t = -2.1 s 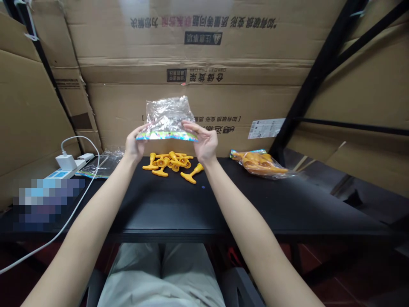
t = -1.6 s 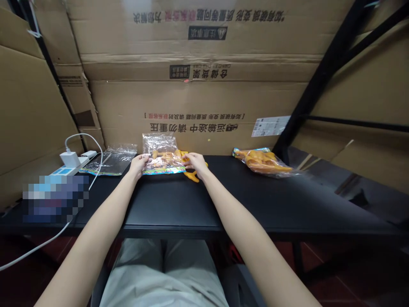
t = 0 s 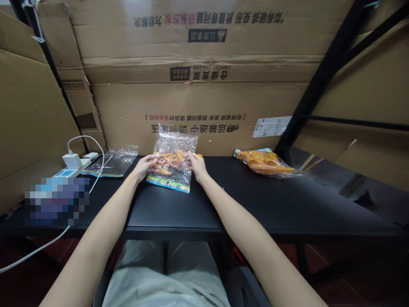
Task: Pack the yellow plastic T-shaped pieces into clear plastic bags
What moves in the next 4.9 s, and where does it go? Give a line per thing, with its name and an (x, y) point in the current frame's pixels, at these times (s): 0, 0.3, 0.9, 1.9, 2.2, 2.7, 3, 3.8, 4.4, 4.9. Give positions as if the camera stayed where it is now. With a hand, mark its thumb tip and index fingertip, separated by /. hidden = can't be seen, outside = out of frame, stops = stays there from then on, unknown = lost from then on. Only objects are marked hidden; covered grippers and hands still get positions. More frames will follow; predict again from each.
clear plastic bag with colorful header: (173, 161) (170, 163) (171, 162) (167, 173) (169, 173) (176, 161) (183, 157) (185, 152) (184, 150) (153, 136)
left hand: (160, 158)/(158, 158) (156, 153)/(155, 158) (153, 152)/(153, 159) (144, 156)/(145, 159) (147, 153)/(146, 157) (163, 159)/(157, 167) (163, 161)/(161, 153) (168, 173)/(186, 164) (176, 175)/(192, 169) (150, 160)/(157, 150)

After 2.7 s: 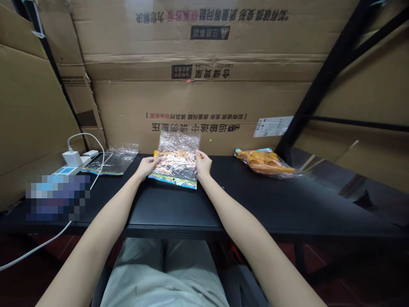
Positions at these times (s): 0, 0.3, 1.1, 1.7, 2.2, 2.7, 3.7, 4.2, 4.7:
clear plastic bag with colorful header: (176, 159) (184, 156) (185, 150) (185, 149) (153, 134) (117, 155) (111, 159) stops
left hand: (163, 158)/(157, 166) (163, 160)/(161, 152) (169, 172)/(186, 163) (176, 174)/(193, 168) (151, 158)/(157, 149) (126, 168)/(127, 165) (128, 168)/(130, 166) (123, 164)/(125, 165) (128, 166)/(126, 164)
right hand: (196, 150)/(193, 150) (204, 149)/(199, 149) (202, 149)/(198, 148) (203, 149)/(200, 149) (192, 153)/(193, 150) (188, 156)/(188, 153) (186, 157)/(185, 155) (184, 157)/(184, 156) (218, 152)/(215, 152)

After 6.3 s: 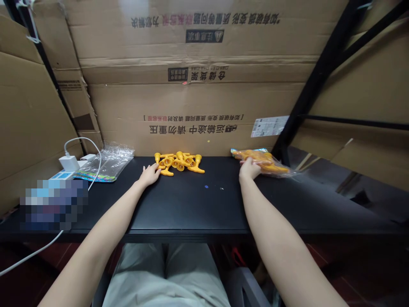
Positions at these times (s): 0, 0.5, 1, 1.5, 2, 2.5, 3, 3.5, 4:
clear plastic bag with colorful header: (262, 159) (256, 158) (209, 143) (163, 156) (165, 157) (169, 158) (165, 157) (162, 156) (162, 155)
left hand: (160, 169)/(160, 165) (159, 170)/(160, 163) (159, 167)/(159, 156) (154, 161)/(152, 153) (153, 166)/(157, 157) (156, 168)/(161, 166) (155, 167)/(155, 160) (148, 157)/(147, 162) (154, 158)/(150, 157)
right hand: (250, 159)/(241, 161) (239, 154)/(231, 160) (211, 144)/(207, 156) (175, 147)/(177, 162) (176, 160)/(176, 150) (163, 173)/(158, 164) (171, 156)/(167, 159) (173, 152)/(173, 153) (176, 150)/(175, 151)

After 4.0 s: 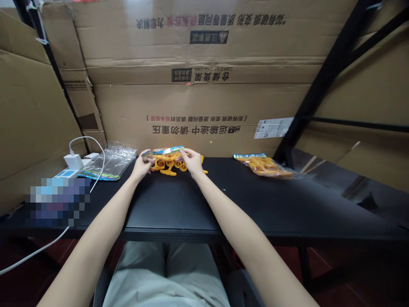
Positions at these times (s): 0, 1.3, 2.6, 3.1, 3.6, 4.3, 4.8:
clear plastic bag with colorful header: (165, 155) (161, 156) (169, 155) (171, 157) (175, 154) (169, 160) (165, 160)
left hand: (157, 158)/(153, 157) (151, 151)/(153, 156) (158, 155)/(156, 155) (158, 156)/(155, 160) (160, 155)/(155, 163) (156, 153)/(154, 160) (149, 152)/(147, 160)
right hand: (178, 150)/(178, 151) (171, 161)/(171, 155) (179, 154)/(182, 145) (184, 151)/(187, 153) (188, 146)/(193, 151) (184, 149)/(186, 153) (188, 145)/(186, 154)

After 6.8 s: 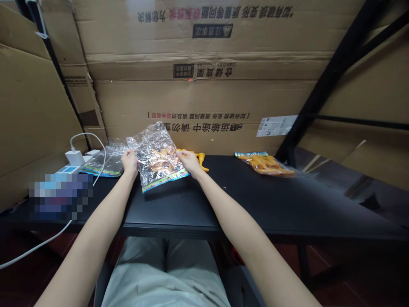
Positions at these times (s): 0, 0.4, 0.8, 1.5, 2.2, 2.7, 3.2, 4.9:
clear plastic bag with colorful header: (157, 158) (163, 146) (165, 146) (168, 135) (118, 153) (116, 156) (112, 155) hidden
left hand: (133, 147)/(134, 152) (148, 147)/(147, 155) (152, 151)/(151, 159) (165, 161)/(176, 148) (113, 165)/(123, 160) (125, 171)/(118, 167) (126, 168)/(129, 166) unknown
right hand: (175, 152)/(177, 158) (183, 146)/(181, 151) (184, 146)/(182, 150) (185, 144)/(183, 143) (178, 155)/(175, 152) (177, 155)/(174, 153) (177, 156)/(173, 153) (179, 162)/(174, 161)

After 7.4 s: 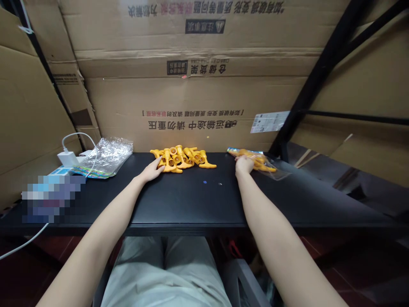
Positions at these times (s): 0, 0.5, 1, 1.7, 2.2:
clear bag of yellow pieces: hidden (250, 160) (213, 145) (171, 153) (172, 152)

